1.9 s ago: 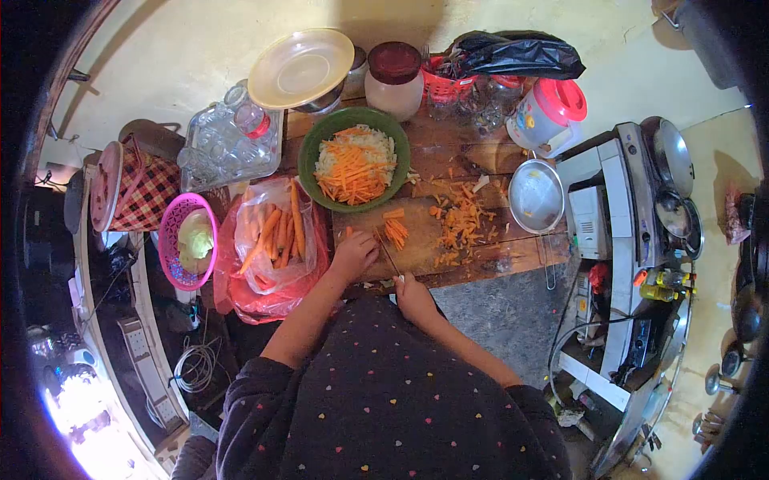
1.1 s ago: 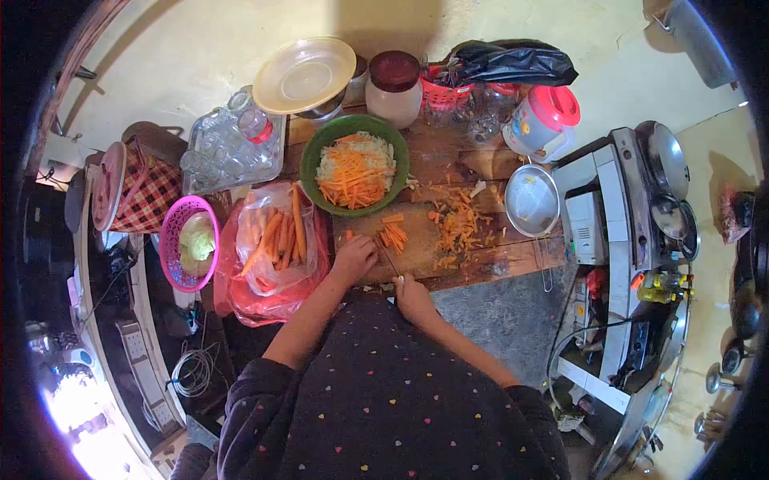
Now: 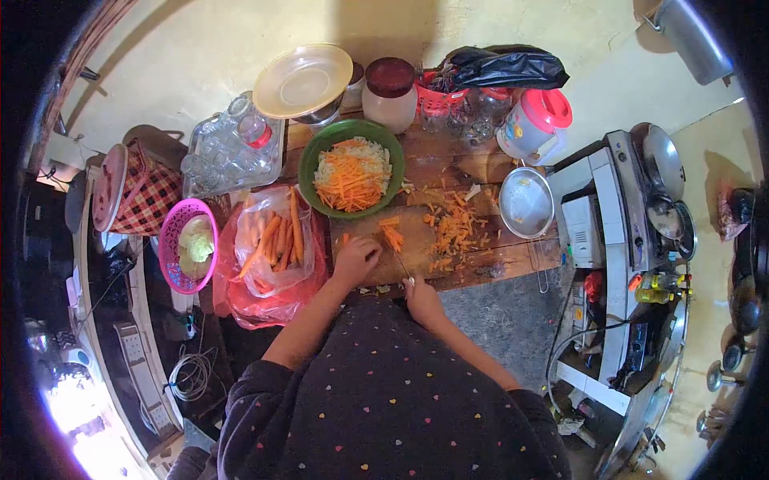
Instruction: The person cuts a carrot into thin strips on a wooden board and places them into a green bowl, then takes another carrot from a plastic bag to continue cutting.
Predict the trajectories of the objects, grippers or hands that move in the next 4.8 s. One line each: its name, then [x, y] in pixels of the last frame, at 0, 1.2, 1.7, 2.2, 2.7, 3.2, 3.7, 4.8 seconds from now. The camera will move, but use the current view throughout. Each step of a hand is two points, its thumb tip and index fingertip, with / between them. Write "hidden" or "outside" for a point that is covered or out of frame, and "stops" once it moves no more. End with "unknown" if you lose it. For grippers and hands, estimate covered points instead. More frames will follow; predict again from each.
small kitchen knife: [401, 265] hidden [394, 258] stops

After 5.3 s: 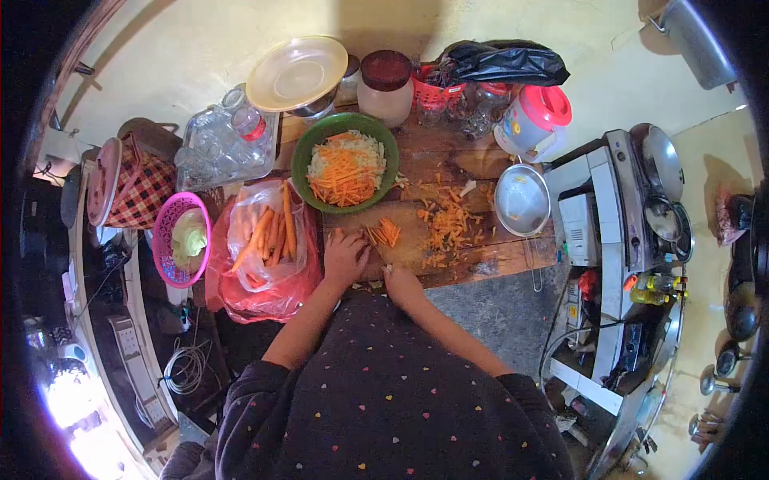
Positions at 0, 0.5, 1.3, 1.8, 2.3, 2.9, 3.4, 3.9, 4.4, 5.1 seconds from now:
small kitchen knife: [380, 253] [383, 260] [378, 254] [377, 258] [376, 256] [412, 250] [431, 247] [429, 243] [425, 244] [417, 247]
bunch of carrot strips: [387, 233] [387, 233] [387, 233] [387, 233] [387, 233] [384, 232] [384, 227] [384, 222] [353, 176] [345, 179]
left hand: [368, 250]/[365, 242] [367, 250]/[364, 242] [365, 249]/[362, 242] [365, 249]/[362, 242] [364, 249]/[362, 245] [375, 242]/[364, 230] [398, 239]/[387, 218] [392, 231]/[388, 222] [375, 199]/[374, 192] [384, 243]/[379, 230]
right hand: [386, 269]/[395, 275] [389, 273]/[400, 277] [383, 272]/[393, 273] [383, 273]/[395, 276] [382, 272]/[392, 276] [413, 270]/[421, 273] [432, 267]/[437, 270] [433, 265]/[438, 268] [430, 265]/[436, 271] [423, 268]/[429, 271]

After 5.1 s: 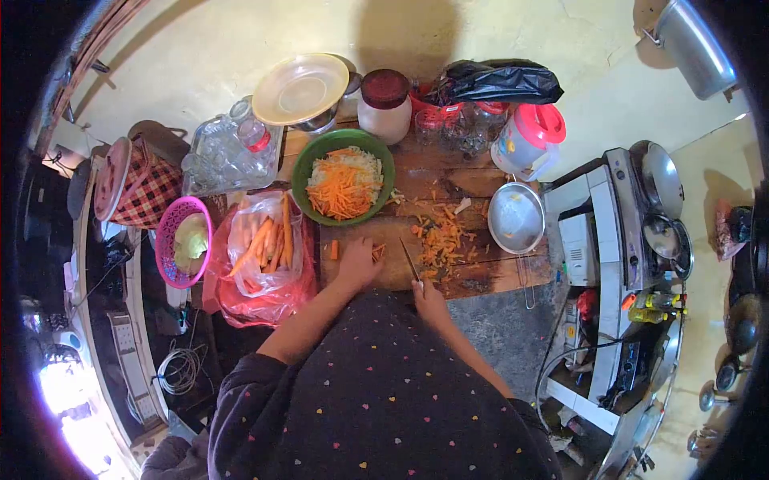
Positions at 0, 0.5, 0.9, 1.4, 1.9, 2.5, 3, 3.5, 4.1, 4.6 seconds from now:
small kitchen knife: [410, 262] [409, 260] [411, 261] [407, 261] [405, 261] [394, 261] [387, 266] stops
short carrot chunk: [350, 272] [350, 272] [350, 272] [350, 272] [347, 266] [360, 254] [368, 252] stops
left hand: [378, 256]/[373, 244] [381, 257]/[383, 246] [382, 254]/[381, 245] [343, 200]/[340, 189] [355, 270]/[349, 263] [371, 254]/[370, 249] [368, 246]/[370, 247] stops
right hand: [415, 283]/[421, 286] [413, 281]/[421, 286] [416, 282]/[423, 285] [412, 281]/[421, 281] [410, 279]/[417, 285] [401, 282]/[408, 286] [396, 286]/[403, 292] [396, 286]/[402, 292] [394, 287]/[400, 290] [389, 283]/[396, 290]

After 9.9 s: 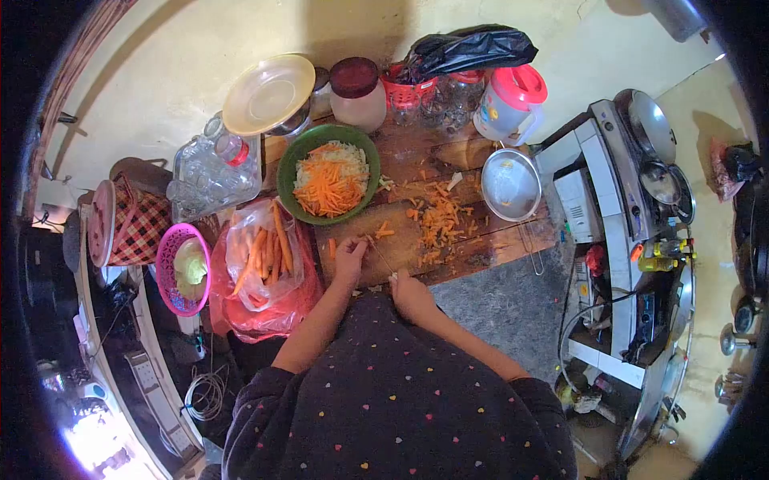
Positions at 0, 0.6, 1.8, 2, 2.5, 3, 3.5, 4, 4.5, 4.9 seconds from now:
left hand: [365, 240]/[366, 244] [363, 240]/[362, 243] [364, 238]/[364, 243] [364, 238]/[364, 242] [363, 238]/[365, 241] [363, 240]/[365, 241] [364, 241]/[365, 243] [362, 242]/[362, 239] [372, 260]/[370, 242] [370, 261]/[364, 239]

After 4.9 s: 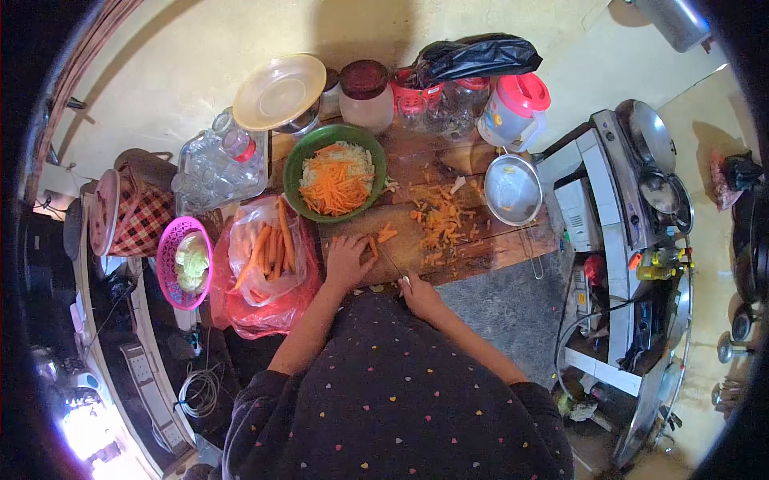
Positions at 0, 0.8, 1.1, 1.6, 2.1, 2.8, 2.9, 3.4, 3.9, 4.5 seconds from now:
small kitchen knife: [392, 263] [388, 263] [387, 262] [385, 261] [383, 261] [385, 260] [386, 259] [407, 254] [407, 253] [391, 259]
left hand: [374, 260]/[368, 238] [374, 257]/[367, 240] [374, 257]/[369, 240] [369, 255]/[368, 240] [369, 256]/[367, 244] [366, 255]/[366, 244] [367, 254]/[366, 245] [385, 238]/[383, 227] [383, 237]/[382, 230] [362, 251]/[365, 243]

